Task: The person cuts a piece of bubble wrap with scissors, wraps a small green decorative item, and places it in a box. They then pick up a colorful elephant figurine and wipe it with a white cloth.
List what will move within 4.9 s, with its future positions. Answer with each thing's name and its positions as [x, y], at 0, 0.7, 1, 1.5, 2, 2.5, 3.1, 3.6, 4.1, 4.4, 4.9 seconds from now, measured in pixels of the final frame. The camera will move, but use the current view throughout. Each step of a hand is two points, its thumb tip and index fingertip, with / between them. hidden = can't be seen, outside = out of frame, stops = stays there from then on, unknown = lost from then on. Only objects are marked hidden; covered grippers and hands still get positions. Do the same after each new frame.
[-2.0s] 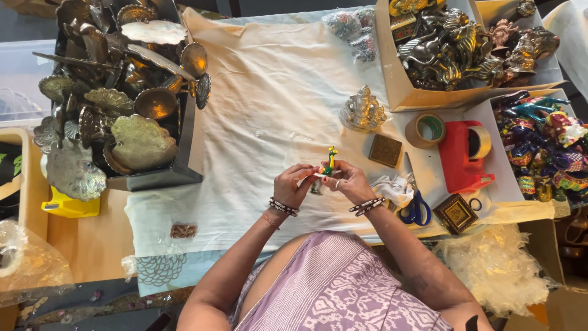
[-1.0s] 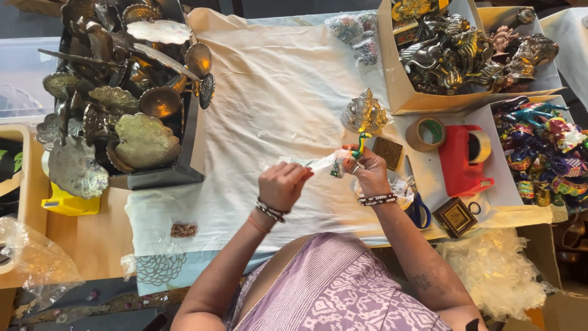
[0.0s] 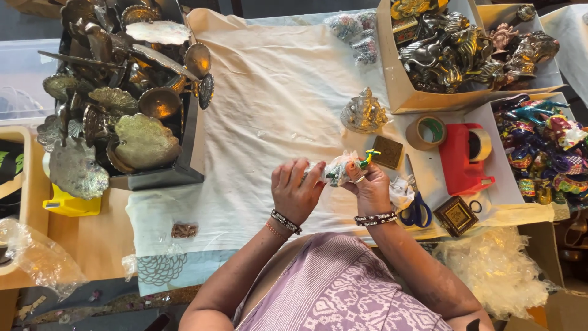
green peacock figurine in clear plastic wrap: [347, 169] [307, 159] [322, 169] [321, 184] [286, 156] [312, 171] [314, 181] [302, 161] [311, 159] [314, 157] [325, 154]
left hand: [322, 174]/[321, 162] [311, 170]/[314, 170] [322, 180]/[334, 176] [314, 182]/[331, 164] [294, 160]/[297, 156] [312, 174]/[316, 162] [312, 187]/[327, 176] [305, 169]/[308, 155] [311, 175]/[308, 164] [313, 178]/[313, 173] [314, 179]/[318, 177]
right hand: [351, 166]/[348, 161] [332, 180]/[332, 168] [341, 163]/[338, 166] [322, 186]/[317, 181] [308, 214]/[335, 181] [329, 174]/[328, 173] [322, 196]/[314, 196] [320, 185]/[316, 173] [318, 183]/[317, 174] [320, 181]/[320, 172] [328, 176]/[324, 173]

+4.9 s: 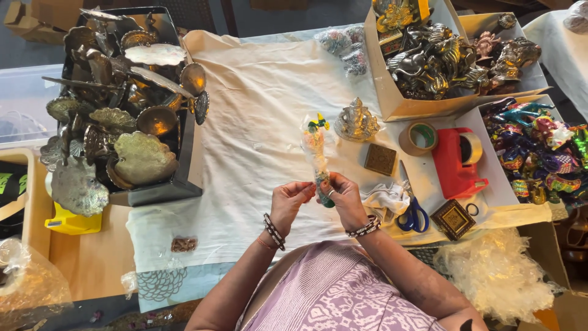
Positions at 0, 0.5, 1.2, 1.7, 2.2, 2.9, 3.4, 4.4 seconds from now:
green peacock figurine in clear plastic wrap: [319, 162] [314, 163] [301, 161] [299, 159] [297, 161] [287, 168] [288, 178] [289, 177]
left hand: [310, 187]/[314, 184] [314, 189]/[319, 182] [304, 185]/[308, 185] [305, 185]/[309, 182] [304, 185]/[309, 179] [287, 189]/[288, 179] [285, 199]/[285, 191] [284, 199]/[280, 193]
right hand: [323, 183]/[319, 180] [319, 185]/[315, 180] [311, 196]/[314, 184] [314, 194]/[321, 179] [312, 198]/[316, 185] [334, 194]/[342, 174] [336, 203]/[342, 181] [354, 211]/[352, 192]

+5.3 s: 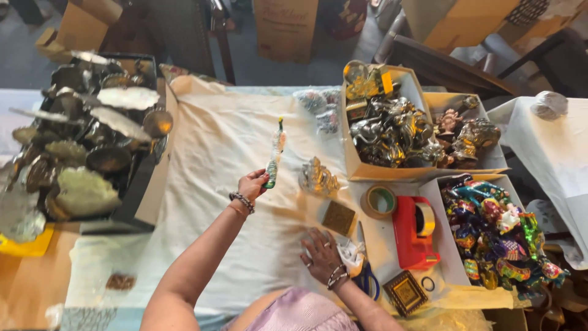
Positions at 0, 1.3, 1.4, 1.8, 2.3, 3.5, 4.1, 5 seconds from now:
green peacock figurine in clear plastic wrap: [276, 154] [332, 108] [332, 108] [331, 108] [331, 108] hidden hidden hidden
left hand: [268, 174]/[267, 169] [336, 127]/[332, 121] [335, 131]/[332, 123] [300, 150]/[301, 144] [247, 247]/[246, 225] [228, 261]/[233, 238] [233, 256]/[236, 233] [239, 254]/[236, 232]
right hand: [302, 255]/[304, 241] [302, 250]/[303, 238] [301, 250]/[303, 238] [300, 251]/[304, 240] [300, 253]/[302, 241] [301, 246]/[301, 234] [298, 246]/[298, 233] [462, 190]/[469, 185]

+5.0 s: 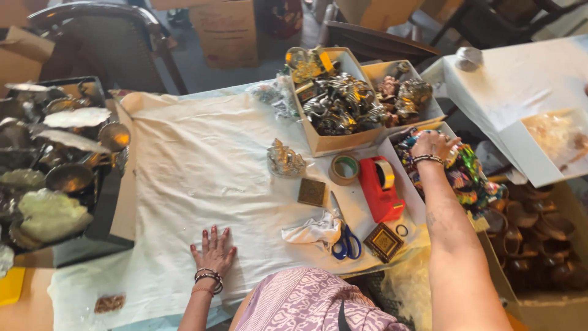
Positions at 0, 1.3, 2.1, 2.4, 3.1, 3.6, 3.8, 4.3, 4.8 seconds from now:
teal painted animal figurine: [427, 144] [427, 144] [263, 220] [259, 220] [268, 233] [257, 213] [257, 216] [264, 221] [258, 230]
small white wiping cloth: [314, 230] [324, 221] [293, 220] [292, 229] [277, 220] [273, 218] [279, 219] [263, 210] [255, 225]
left hand: [234, 249]/[227, 229] [237, 247]/[229, 226] [246, 227]/[245, 215] [253, 231]/[238, 220] [266, 242]/[254, 229] [246, 223]/[241, 212] [247, 226]/[242, 217] [254, 232]/[250, 219] [259, 236]/[251, 225]
right hand: [419, 142]/[423, 137] [293, 219]/[294, 216] [299, 226]/[296, 214] [302, 239]/[296, 226] [280, 232]/[278, 217] [281, 232]/[272, 222] [288, 226]/[283, 216] [268, 217]/[258, 209] [261, 234]/[252, 223]

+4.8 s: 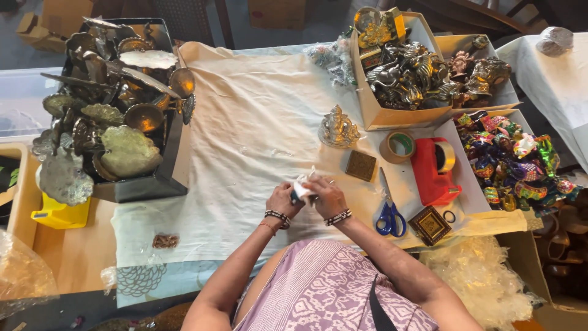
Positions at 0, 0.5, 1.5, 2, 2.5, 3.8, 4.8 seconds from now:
teal painted animal figurine: [297, 195] [294, 185] [281, 177] [268, 181] [254, 192] [287, 184] [293, 183]
small white wiping cloth: [304, 188] [301, 182] [289, 166] [306, 156] [259, 169] [296, 171] [298, 168]
left hand: [304, 199]/[297, 187] [285, 167]/[303, 163] [274, 160]/[285, 157] [256, 170]/[279, 160] [252, 178]/[264, 171] [274, 162]/[293, 163] [285, 161]/[296, 164]
right hand: [311, 196]/[304, 184] [311, 192]/[304, 173] [303, 171]/[295, 155] [308, 162]/[306, 149] [264, 178]/[261, 167] [304, 178]/[295, 168] [310, 169]/[304, 161]

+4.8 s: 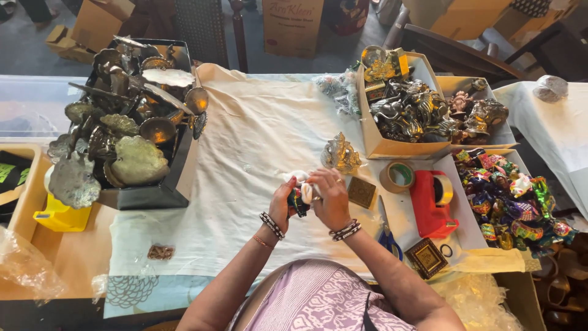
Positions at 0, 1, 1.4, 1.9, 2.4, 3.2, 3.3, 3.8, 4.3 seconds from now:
teal painted animal figurine: [298, 200] [316, 212] [300, 202] [307, 201] [309, 201] [309, 201] [312, 197] stops
small white wiping cloth: [304, 187] [313, 198] [309, 192] [319, 188] [325, 186] [333, 183] [331, 180] [317, 174] [304, 178]
left hand: [292, 178]/[301, 182] [325, 222]/[320, 206] [317, 213]/[316, 202] [317, 210]/[316, 197] [315, 211]/[315, 193] [297, 183]/[324, 191] [302, 182]/[321, 186] [305, 180]/[323, 183] [290, 167]/[315, 167]
right hand: [315, 189]/[310, 180] [316, 180]/[315, 190] [315, 194]/[314, 182] [326, 184]/[321, 183] [334, 180]/[326, 180] [334, 180]/[337, 177] [331, 180]/[338, 174] [323, 166]/[326, 162] [315, 182]/[314, 169]

